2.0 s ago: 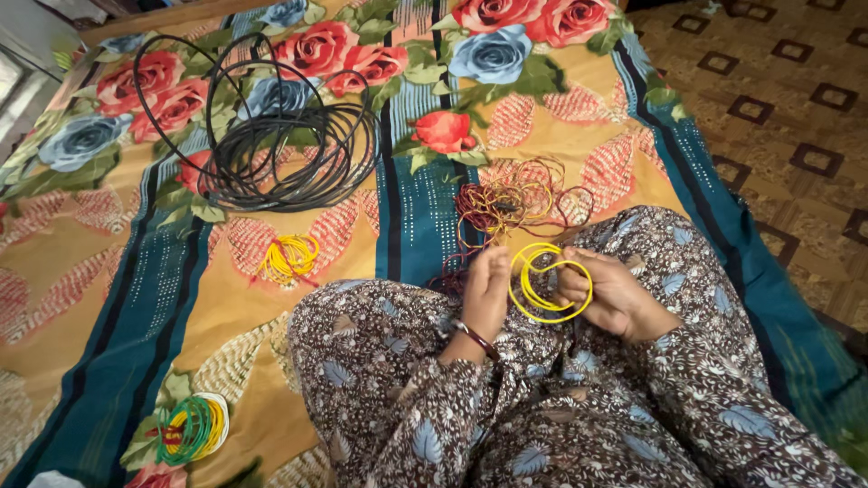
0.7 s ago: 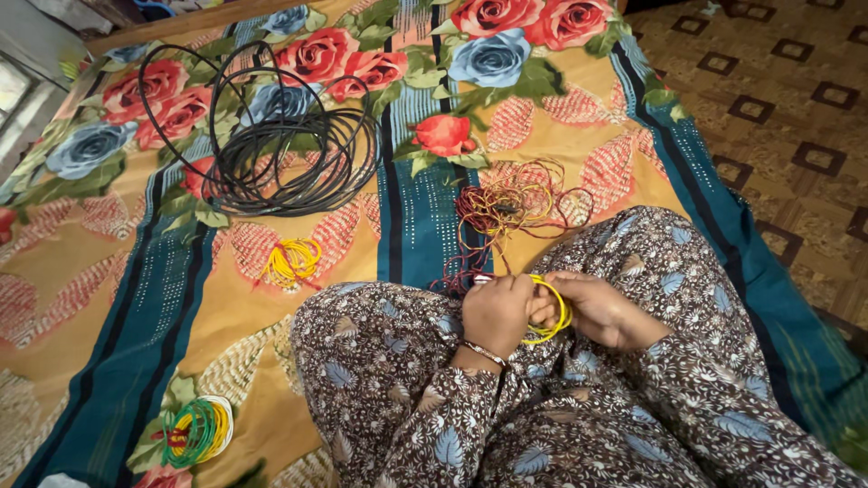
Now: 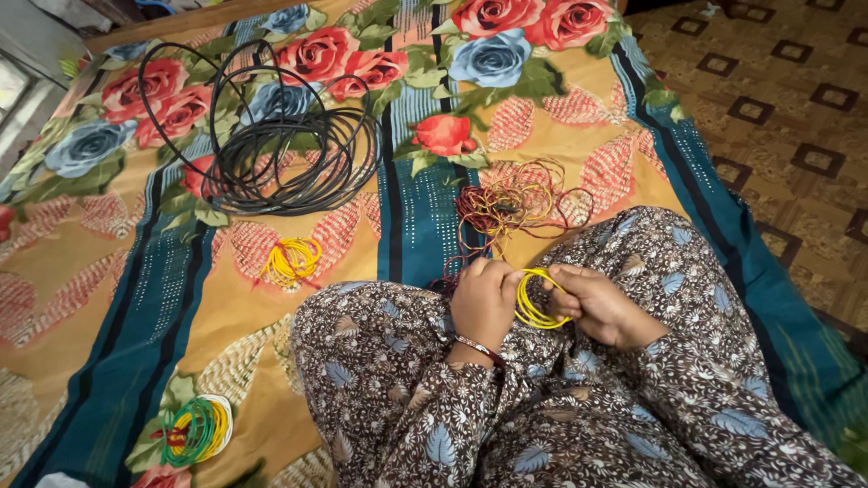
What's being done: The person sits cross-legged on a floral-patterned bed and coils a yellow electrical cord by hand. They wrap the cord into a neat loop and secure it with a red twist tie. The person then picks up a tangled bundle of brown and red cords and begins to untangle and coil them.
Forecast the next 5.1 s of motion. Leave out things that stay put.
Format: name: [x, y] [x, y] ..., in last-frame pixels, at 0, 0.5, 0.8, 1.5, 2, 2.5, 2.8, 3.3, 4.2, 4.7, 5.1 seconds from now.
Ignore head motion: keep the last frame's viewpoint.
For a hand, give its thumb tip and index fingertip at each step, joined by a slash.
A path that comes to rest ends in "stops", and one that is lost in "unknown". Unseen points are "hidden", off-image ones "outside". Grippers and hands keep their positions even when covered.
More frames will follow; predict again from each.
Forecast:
yellow electrical cord: [542, 298] [548, 292] [547, 295] [552, 281] [555, 275] [548, 283] stops
left hand: [518, 273]/[510, 276] [523, 271]/[535, 279] [519, 270]/[532, 289] [534, 289]/[524, 275] [537, 287]/[522, 276] [531, 295]/[510, 275] [532, 291]/[523, 284] [531, 295]/[521, 294] [499, 262]/[522, 265] [512, 265]/[484, 260] [521, 270]/[513, 271]
right hand: [555, 268]/[549, 286] [568, 256]/[566, 282] [570, 256]/[563, 283] [579, 248]/[573, 268] [582, 244]/[577, 265] [571, 255]/[567, 273] [572, 254]/[566, 273] [569, 257]/[566, 274] [564, 261]/[561, 280] [567, 262]/[563, 285] [574, 256]/[567, 279]

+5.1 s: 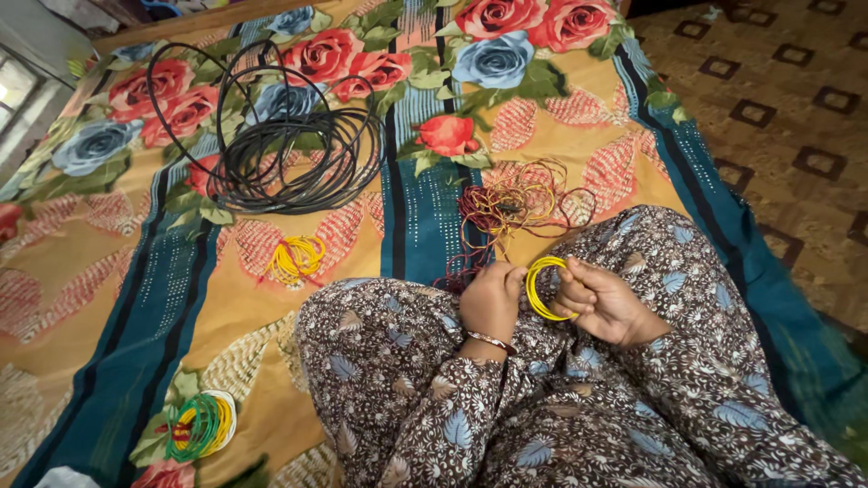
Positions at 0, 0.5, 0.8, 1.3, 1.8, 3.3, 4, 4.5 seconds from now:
yellow electrical cord: [549, 289] [549, 289] [550, 290] [549, 287] [557, 287] [545, 290] [538, 285] [507, 235]
left hand: [522, 269]/[514, 271] [524, 273]/[521, 283] [545, 292]/[534, 291] [535, 280]/[542, 287] [549, 305]/[549, 298] [521, 272]/[538, 283] [521, 274]/[519, 256] [483, 215]/[493, 217]
right hand: [574, 256]/[568, 279] [572, 257]/[566, 280] [568, 259]/[565, 282] [568, 255]/[566, 278] [574, 252]/[572, 271] [560, 256]/[548, 270] [557, 258]/[555, 273] [536, 223]/[517, 235]

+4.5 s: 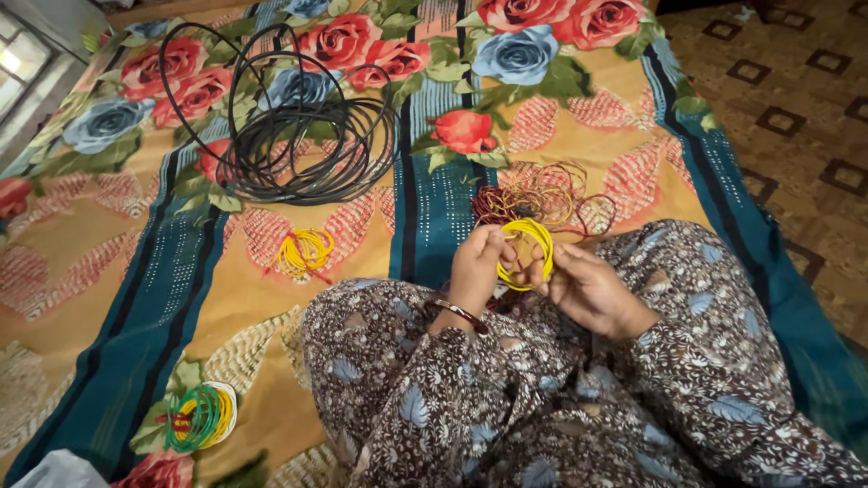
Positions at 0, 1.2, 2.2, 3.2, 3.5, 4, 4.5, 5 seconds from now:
yellow electrical cord: [525, 253] [554, 219] [606, 251] [567, 338] [574, 347] [564, 346] stops
yellow cord bundle: [304, 251] [310, 236] [540, 321] [561, 350] [571, 363] [560, 354] stops
red tie string: [293, 251] hidden [527, 325] hidden hidden hidden [581, 368] [606, 408]
left hand: [500, 230]/[510, 231] [290, 221]/[279, 230] [509, 293]/[507, 296] [539, 329]/[545, 319] [542, 345]/[537, 343] [556, 348]/[542, 336] stops
right hand: [557, 243]/[535, 255] [576, 212]/[568, 227] [629, 267]/[610, 276] [570, 371]/[572, 367] [575, 389]/[576, 374] [604, 364]/[595, 358] [584, 371]/[588, 374] [632, 399]/[621, 408]

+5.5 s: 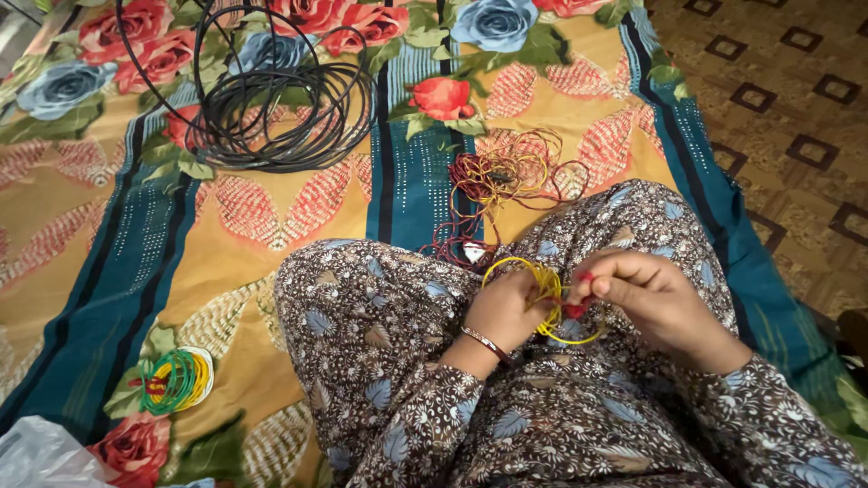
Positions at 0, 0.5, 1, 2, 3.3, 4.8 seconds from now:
yellow electrical cord: [542, 298] [582, 316] [560, 338] [557, 330] [556, 337] [551, 331]
yellow cord bundle: [537, 296] [574, 310] [554, 338] [544, 327] stops
red tie string: [578, 301] [566, 279] [486, 248] [521, 277] [548, 292] [553, 301]
left hand: [552, 300]/[533, 291] [588, 327]/[569, 323] [559, 305]/[559, 295] [536, 302]/[538, 310] [551, 308]/[552, 303] [537, 295]/[541, 299]
right hand: [601, 284]/[583, 291] [580, 227]/[563, 231] [513, 271]/[490, 254] [559, 283]/[551, 288] [559, 286]/[552, 288] [564, 303]/[568, 306]

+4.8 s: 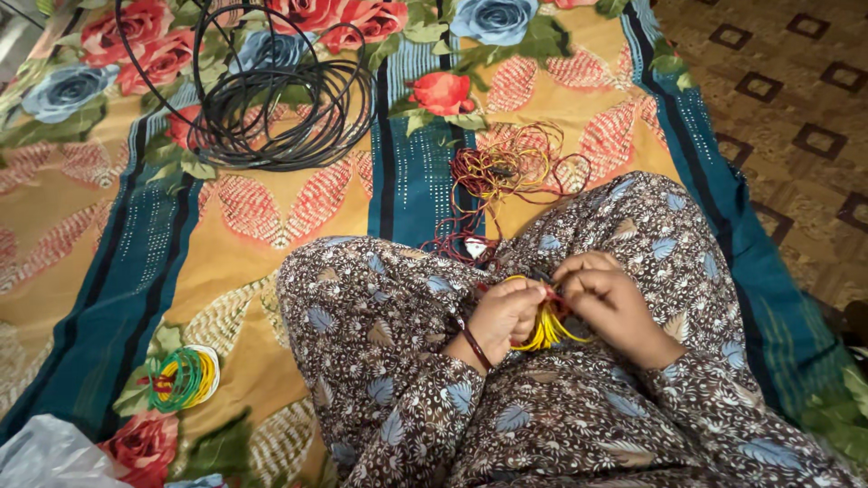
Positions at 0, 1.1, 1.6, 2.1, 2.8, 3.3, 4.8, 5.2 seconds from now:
yellow electrical cord: [553, 325] [570, 313] [571, 298] [575, 302] [513, 238] [496, 165] [469, 203] [484, 168]
yellow cord bundle: [540, 325] [542, 321] [539, 307] [541, 308] [496, 272] [344, 199] [317, 166] [317, 166]
red tie string: [553, 296] [563, 294] [564, 289] [561, 292] hidden hidden [316, 161] [316, 161]
left hand: [537, 290]/[542, 294] [545, 298]/[546, 300] [526, 286]/[521, 292] [536, 292]/[522, 305] [498, 225]/[484, 245] [331, 165]/[314, 176] [454, 166]/[462, 170] [451, 150]/[468, 155]
right hand: [565, 298]/[569, 300] [609, 270]/[597, 277] [623, 262]/[623, 271] [623, 252]/[614, 267] [579, 200]/[566, 211] [557, 169]/[549, 169] [515, 143]/[516, 128] [498, 178]/[512, 156]

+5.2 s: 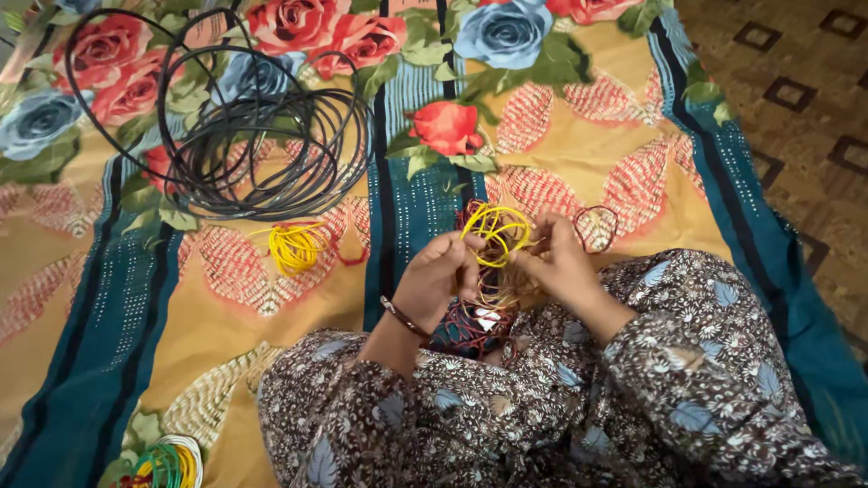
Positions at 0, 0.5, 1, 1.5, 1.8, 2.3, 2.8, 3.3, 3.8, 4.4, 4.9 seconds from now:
yellow electrical cord: [496, 235] [479, 230] [530, 270] [509, 267] [476, 242] [489, 301] [464, 219] [468, 276] [471, 270] [487, 262] [489, 260]
left hand: [459, 242]/[479, 244] [299, 228]/[303, 234] [352, 228]/[359, 226] [482, 261]/[481, 270] [391, 233]/[381, 252] [500, 267]/[480, 281] [392, 229]/[375, 257] [401, 226]/[413, 226] [445, 237]/[457, 241] [400, 231]/[409, 229] [461, 256]/[441, 217]
right hand: [515, 256]/[531, 225] [632, 192]/[636, 200] [590, 211]/[582, 220] [597, 210]/[596, 214] [645, 195]/[648, 194] [527, 266]/[522, 242] [595, 210]/[588, 208] [524, 273]/[537, 215] [493, 301]/[488, 292] [540, 251]/[535, 259] [531, 261]/[526, 261]

